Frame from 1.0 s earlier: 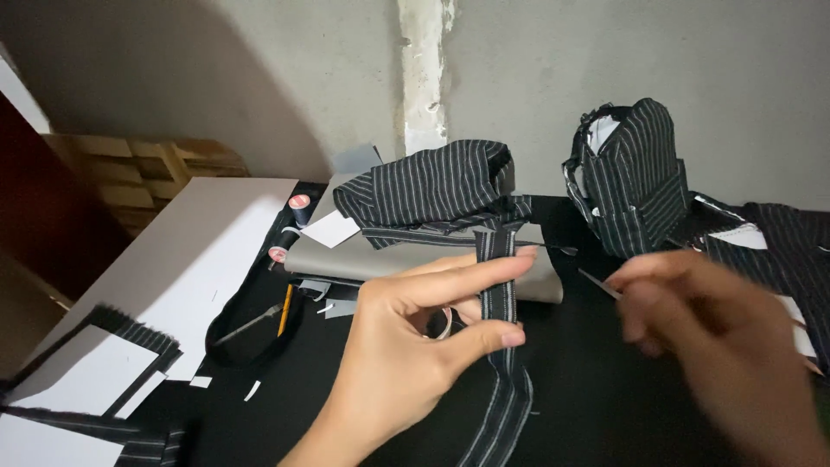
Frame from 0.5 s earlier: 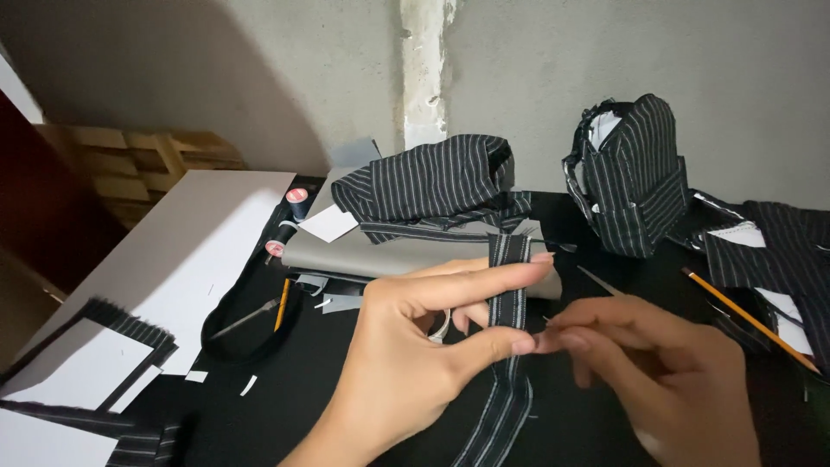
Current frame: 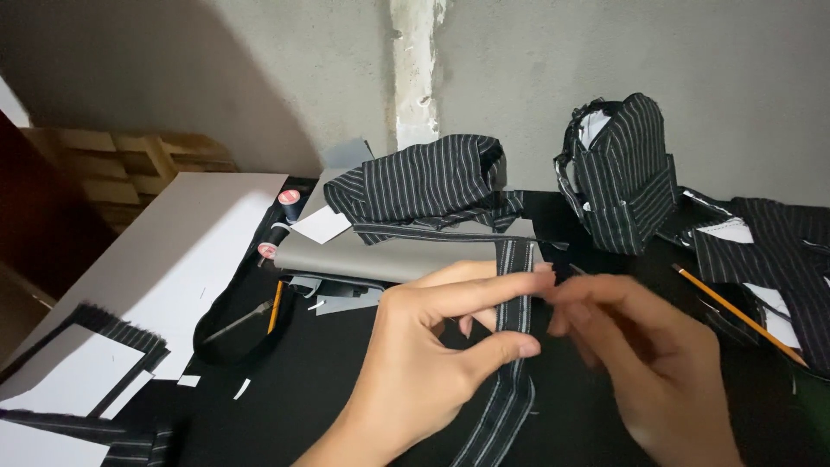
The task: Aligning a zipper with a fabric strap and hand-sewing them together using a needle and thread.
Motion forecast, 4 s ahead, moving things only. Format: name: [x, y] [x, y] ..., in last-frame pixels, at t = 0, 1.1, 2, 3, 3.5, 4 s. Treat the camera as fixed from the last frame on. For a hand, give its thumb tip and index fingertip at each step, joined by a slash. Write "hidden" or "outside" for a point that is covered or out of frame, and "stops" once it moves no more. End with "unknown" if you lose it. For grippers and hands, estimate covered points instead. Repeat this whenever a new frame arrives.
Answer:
left hand: [538, 339]/[544, 270] [515, 322]/[529, 264] [523, 315]/[538, 257] [533, 333]/[537, 267] [540, 345]/[544, 288] [539, 343]/[546, 285]
right hand: [573, 309]/[547, 293] [532, 339]/[533, 327] [525, 338]/[523, 350] [551, 324]/[532, 319] [541, 327]/[528, 326] [538, 325]/[529, 332]

